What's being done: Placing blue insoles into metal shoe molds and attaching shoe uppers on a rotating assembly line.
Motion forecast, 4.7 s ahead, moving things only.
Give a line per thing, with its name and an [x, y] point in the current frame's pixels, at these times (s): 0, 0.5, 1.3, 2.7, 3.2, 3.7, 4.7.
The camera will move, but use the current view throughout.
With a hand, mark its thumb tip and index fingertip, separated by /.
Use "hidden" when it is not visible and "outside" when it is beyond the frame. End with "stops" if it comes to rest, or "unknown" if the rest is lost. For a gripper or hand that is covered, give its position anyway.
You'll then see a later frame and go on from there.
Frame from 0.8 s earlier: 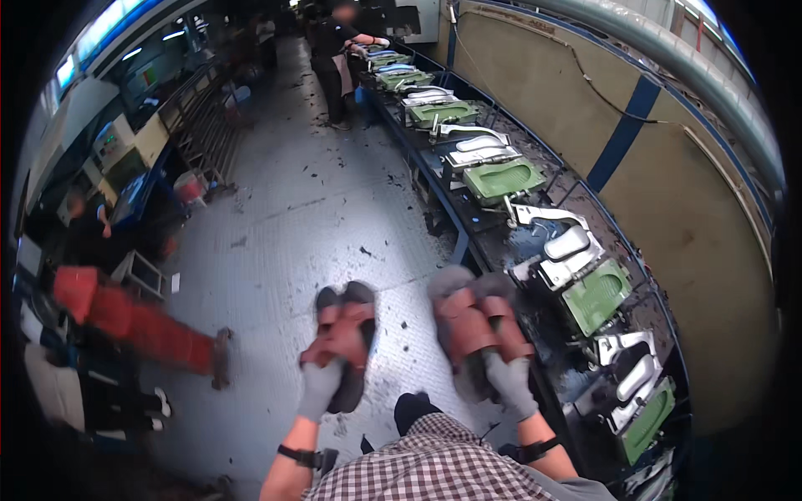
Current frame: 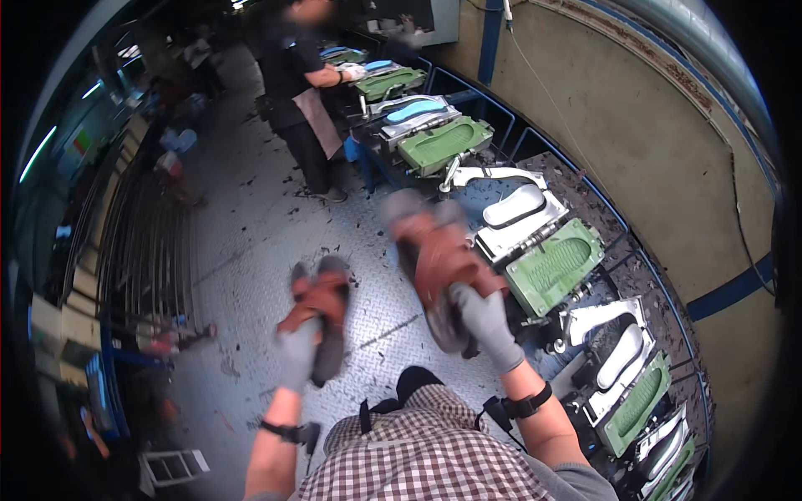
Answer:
bunch of brown sandal uppers: [318, 313] [329, 118] [366, 71] stops
bunch of brown sandal uppers: [439, 266] [445, 140] [438, 130] stops
blue insole: [378, 64] [378, 64] [378, 64] [310, 60] hidden hidden hidden
blue insole: [415, 111] [415, 111] [415, 111] [415, 111] [415, 111] [395, 117] [448, 58]
single brown sandal upper: hidden hidden hidden hidden [376, 107] [375, 150] [363, 133]
left hand: [297, 334]/[295, 321] [326, 131]/[325, 123] [352, 84]/[356, 83] [322, 89]/[328, 93] [361, 99]/[373, 101] [368, 160]/[376, 158] [359, 132]/[358, 134]
right hand: [451, 286]/[449, 266] [438, 147]/[448, 159] [394, 92]/[396, 90] [341, 41]/[342, 41] [398, 105]/[413, 103] [407, 108]/[410, 109] [474, 46]/[488, 39]

